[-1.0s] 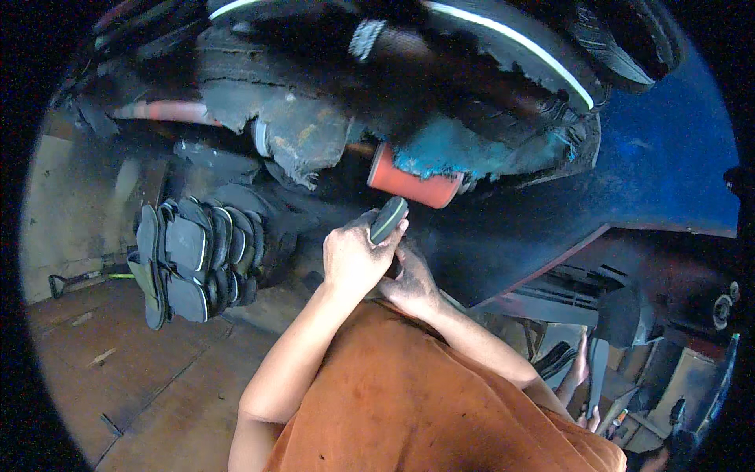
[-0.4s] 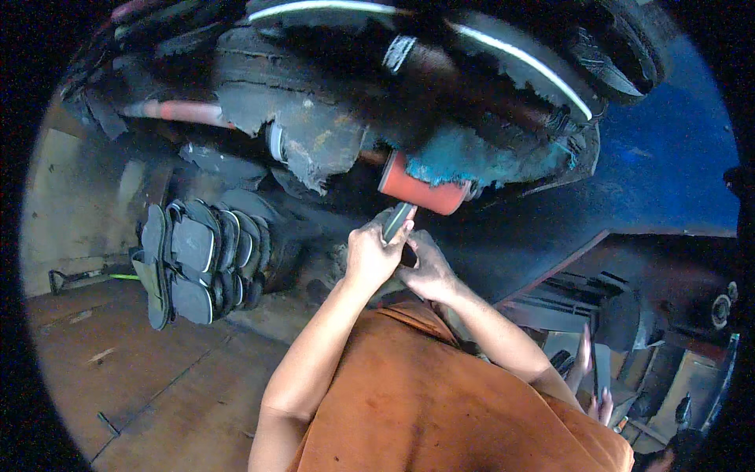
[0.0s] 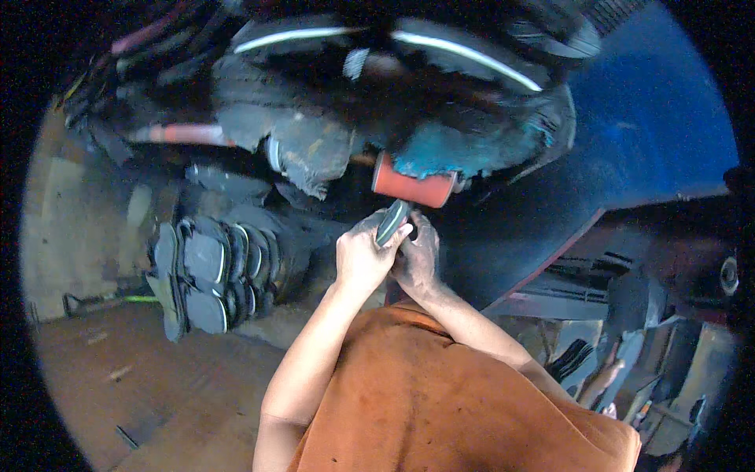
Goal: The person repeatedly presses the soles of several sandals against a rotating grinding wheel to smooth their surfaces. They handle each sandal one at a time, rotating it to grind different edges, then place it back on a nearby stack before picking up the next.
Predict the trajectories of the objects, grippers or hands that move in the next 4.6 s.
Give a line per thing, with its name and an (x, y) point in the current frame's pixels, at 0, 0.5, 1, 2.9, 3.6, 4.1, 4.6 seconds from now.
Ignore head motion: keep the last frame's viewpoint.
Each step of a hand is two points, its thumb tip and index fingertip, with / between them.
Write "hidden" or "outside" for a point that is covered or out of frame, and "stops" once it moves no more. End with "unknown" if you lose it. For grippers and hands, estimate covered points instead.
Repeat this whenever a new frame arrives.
left hand: (408, 229)/(396, 214) (403, 214)/(387, 215) (410, 213)/(391, 216) (373, 258)/(358, 238) (385, 225)/(372, 227) (394, 228)/(380, 229) (388, 231)/(378, 229)
right hand: (389, 247)/(392, 217) (374, 263)/(376, 231) (377, 269)/(383, 230) (453, 238)/(438, 243) (417, 220)/(391, 222) stops

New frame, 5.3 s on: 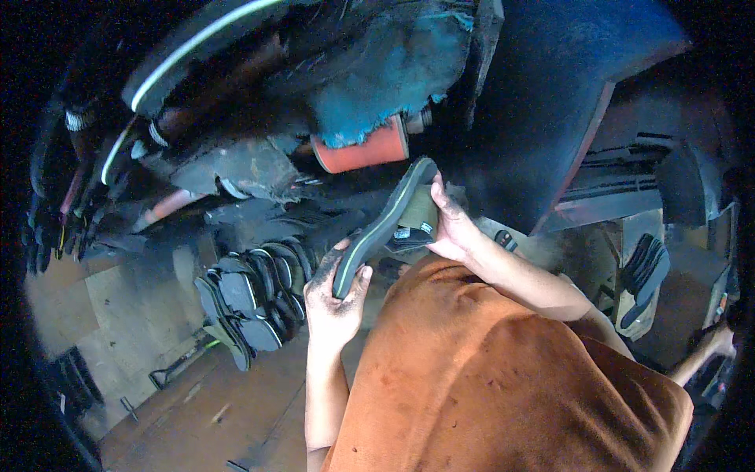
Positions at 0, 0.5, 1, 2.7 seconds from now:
dark sandal with olive strap and striped sole: (387, 222) (366, 204) (390, 194) (369, 227)
left hand: (367, 269)/(348, 244) (365, 224)/(345, 208) (396, 191)/(382, 181) (364, 265)/(353, 257)
right hand: (434, 185)/(417, 172) (397, 167)/(378, 174) (427, 170)/(406, 185) (405, 181)/(385, 180)

